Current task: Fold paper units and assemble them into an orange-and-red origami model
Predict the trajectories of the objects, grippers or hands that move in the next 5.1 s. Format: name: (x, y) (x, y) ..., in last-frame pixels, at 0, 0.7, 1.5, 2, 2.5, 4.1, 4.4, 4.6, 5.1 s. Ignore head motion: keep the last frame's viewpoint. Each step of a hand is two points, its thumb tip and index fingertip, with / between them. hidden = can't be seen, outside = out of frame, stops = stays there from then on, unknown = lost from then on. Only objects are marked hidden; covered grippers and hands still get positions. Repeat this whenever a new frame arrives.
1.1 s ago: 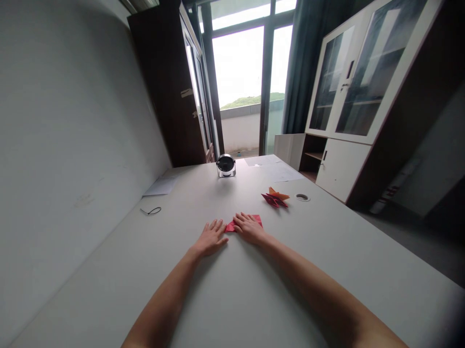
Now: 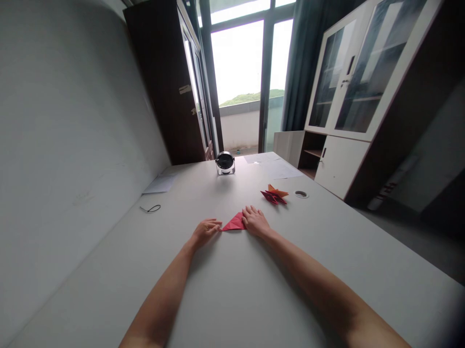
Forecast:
red origami paper: (238, 222) (239, 226) (235, 226) (231, 225) (230, 223) (226, 229) stops
left hand: (219, 227)/(222, 232) (232, 236)/(236, 229) unknown
right hand: (243, 218)/(243, 210) (242, 218)/(240, 213) (242, 215)/(239, 211) (238, 218)/(237, 221) (239, 219)/(234, 216) (232, 226)/(228, 228) (235, 222)/(238, 227) (237, 220)/(242, 226) (237, 221)/(236, 222)

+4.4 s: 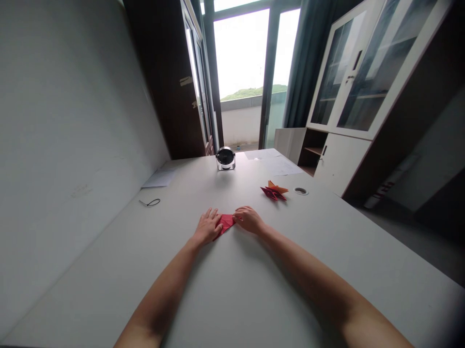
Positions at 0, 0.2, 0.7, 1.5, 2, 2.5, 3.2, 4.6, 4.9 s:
red origami paper: (225, 223) (225, 224) (225, 224) (221, 224) (215, 219) (221, 223) (215, 219) (222, 219) (222, 217)
left hand: (222, 225)/(223, 216) (221, 224)/(221, 215) (221, 225)/(223, 216) (219, 223)/(220, 215) (210, 218)/(210, 211) (218, 222)/(219, 214) (211, 218)/(210, 211) (221, 224)/(225, 226) (216, 219)/(221, 215)
right hand: (235, 217)/(237, 222) (237, 215)/(241, 221) (237, 216)/(235, 217) (232, 222)/(227, 218) (235, 222)/(229, 218) (227, 228)/(222, 222) (231, 223)/(227, 220) (230, 223)/(223, 219) (231, 222)/(227, 216)

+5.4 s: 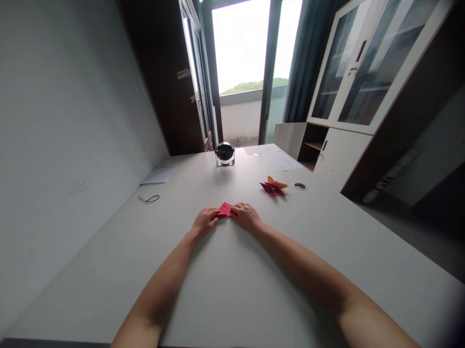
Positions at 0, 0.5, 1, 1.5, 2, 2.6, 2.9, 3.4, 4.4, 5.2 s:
red origami paper: (225, 211) (224, 211) (224, 212) (225, 212) (227, 216) (228, 216) (227, 216) (226, 216) (227, 222) (224, 226)
left hand: (217, 219)/(222, 212) (218, 220)/(222, 213) (215, 214)/(218, 205) (216, 213)/(221, 210) (223, 215)/(226, 206) (224, 215)/(222, 202) (221, 214)/(222, 203) (214, 217)/(222, 207) (222, 221)/(226, 215) (220, 221)/(224, 213)
right hand: (231, 214)/(231, 212) (233, 215)/(233, 216) (231, 212)/(232, 214) (232, 210)/(232, 212) (233, 213)/(232, 212) (234, 211)/(232, 210) (235, 211)/(233, 209) (238, 212)/(234, 210) (231, 214)/(230, 217) (229, 221)/(226, 222)

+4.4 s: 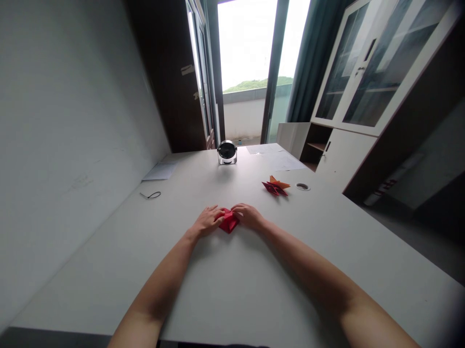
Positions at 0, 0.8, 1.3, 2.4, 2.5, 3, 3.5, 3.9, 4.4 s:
left hand: (223, 219)/(227, 213) (222, 219)/(226, 211) (220, 216)/(224, 209) (219, 215)/(222, 209) (219, 214)/(222, 209) (214, 211)/(218, 219) (214, 210)/(218, 216) (217, 215)/(219, 214) (215, 214)/(216, 214)
right hand: (233, 212)/(232, 215) (231, 219)/(228, 220) (233, 215)/(236, 220) (230, 223)/(226, 223) (229, 223)/(225, 223) (232, 218)/(227, 218) (233, 215)/(231, 215) (233, 211)/(234, 214) (233, 210)/(235, 214)

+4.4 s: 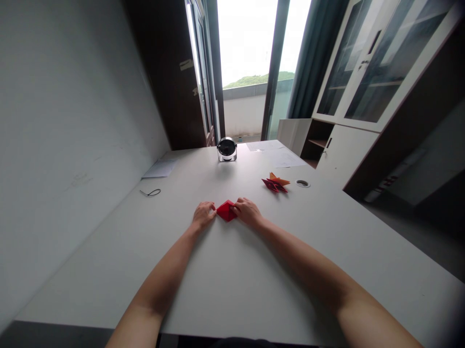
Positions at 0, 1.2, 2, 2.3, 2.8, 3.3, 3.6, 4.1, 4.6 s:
left hand: (215, 211)/(216, 211) (220, 215)/(221, 214) (225, 218)/(226, 218) (223, 217)/(227, 208) (223, 217)/(228, 211) (225, 219)/(227, 209) (225, 218)/(226, 209) (224, 217)/(224, 206) (220, 214)/(221, 206)
right hand: (233, 207)/(235, 211) (235, 206)/(237, 207) (230, 212)/(233, 210) (230, 214)/(232, 209) (239, 205)/(240, 204) (238, 206)/(238, 205) (239, 203)/(240, 205) (235, 207)/(236, 206) (238, 203)/(233, 201)

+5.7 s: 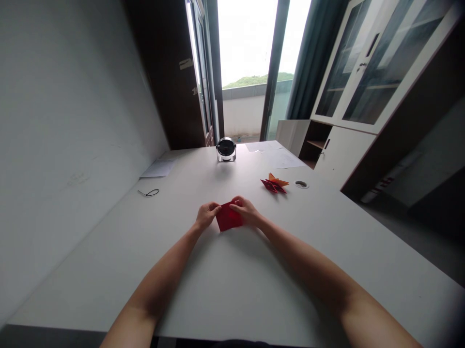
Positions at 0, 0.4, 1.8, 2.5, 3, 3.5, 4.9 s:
red origami paper: (229, 216) (230, 217) (226, 206) (224, 209) stops
left hand: (222, 208)/(222, 210) (223, 209)/(224, 211) (217, 203)/(216, 202) (219, 214)/(220, 214) (220, 214)/(217, 217) (221, 216)/(227, 210) (217, 221)/(224, 212)

